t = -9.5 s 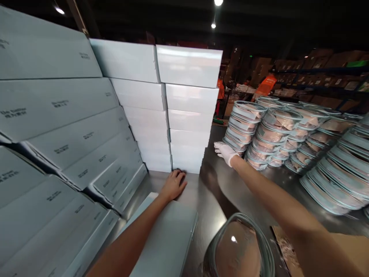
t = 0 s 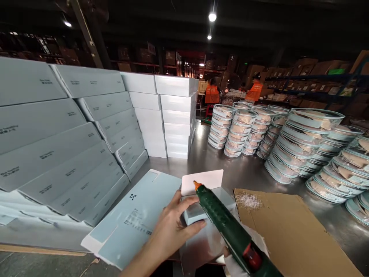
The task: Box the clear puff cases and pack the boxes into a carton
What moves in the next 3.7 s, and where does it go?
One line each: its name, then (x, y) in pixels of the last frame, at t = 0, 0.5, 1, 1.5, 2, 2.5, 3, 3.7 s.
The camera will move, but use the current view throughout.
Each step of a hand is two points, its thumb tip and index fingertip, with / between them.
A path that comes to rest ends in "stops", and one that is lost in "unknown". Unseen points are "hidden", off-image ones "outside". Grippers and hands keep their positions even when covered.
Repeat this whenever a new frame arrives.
green hot glue gun: (234, 231) (250, 221) (286, 233) (287, 238) stops
light blue product box: (205, 212) (207, 211) (201, 222) (202, 225) (197, 225) (214, 177) (210, 172) (211, 172)
light blue product box: (135, 215) (135, 215) (135, 215) (135, 215) (135, 215) (135, 215) (135, 212) (194, 263)
left hand: (201, 220)/(202, 202) (201, 224)/(202, 205) (187, 240)/(194, 214) (188, 241)/(191, 212) (188, 237)/(195, 228) (164, 200)/(160, 184) (137, 189)/(123, 188) (173, 264)/(182, 238)
right hand: (227, 244)/(227, 244) (242, 229)/(241, 232) (291, 227)/(281, 232) (227, 241)/(231, 193) (221, 241)/(215, 221) (215, 198)/(223, 183) (208, 189)/(213, 176) (212, 239)/(209, 217)

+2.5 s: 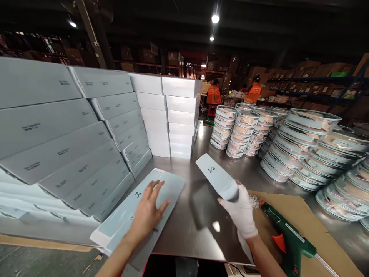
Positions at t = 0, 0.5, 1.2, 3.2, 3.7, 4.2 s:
green hot glue gun: (290, 237) (290, 237) (290, 237) hidden hidden (293, 245)
light blue product box: (141, 212) (143, 208) (207, 251) (204, 245) (204, 254) (203, 270)
left hand: (169, 198)/(165, 183) (143, 187)/(130, 185) (181, 257)/(188, 233) (186, 271)/(194, 239) (184, 272)/(186, 238) outside/(186, 252)
right hand: (219, 197)/(226, 183) (212, 188)/(216, 176) (219, 234)/(215, 213) unknown

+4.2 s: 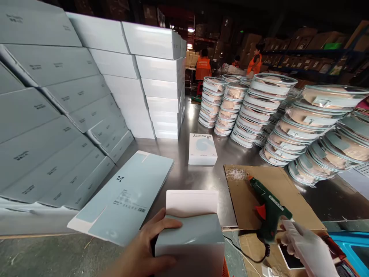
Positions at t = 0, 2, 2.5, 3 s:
light blue product box: (190, 239) hidden (196, 198) (191, 200)
clear puff case: (332, 96) (356, 77) (272, 135) (188, 192)
right hand: (276, 208)/(268, 211) (364, 69)/(355, 86) unknown

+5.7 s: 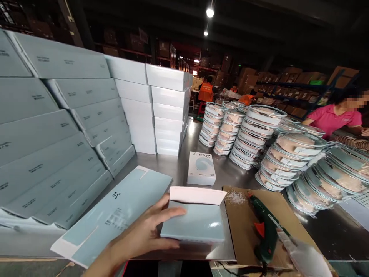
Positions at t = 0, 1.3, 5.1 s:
light blue product box: (193, 219) (204, 215) (204, 159)
light blue product box: (115, 215) (115, 215) (187, 241)
left hand: (177, 244)/(186, 213) (170, 204)/(170, 189) (173, 265)/(181, 233)
right hand: (270, 222)/(269, 223) (225, 251)/(218, 211) unknown

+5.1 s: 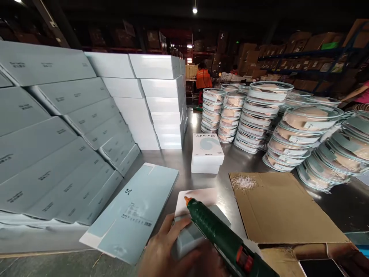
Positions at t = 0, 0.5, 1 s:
green hot glue gun: hidden (246, 232) (276, 215)
light blue product box: (199, 227) (196, 234) (199, 251)
left hand: (187, 249)/(192, 220) (184, 246)/(182, 222) (174, 272)/(181, 236)

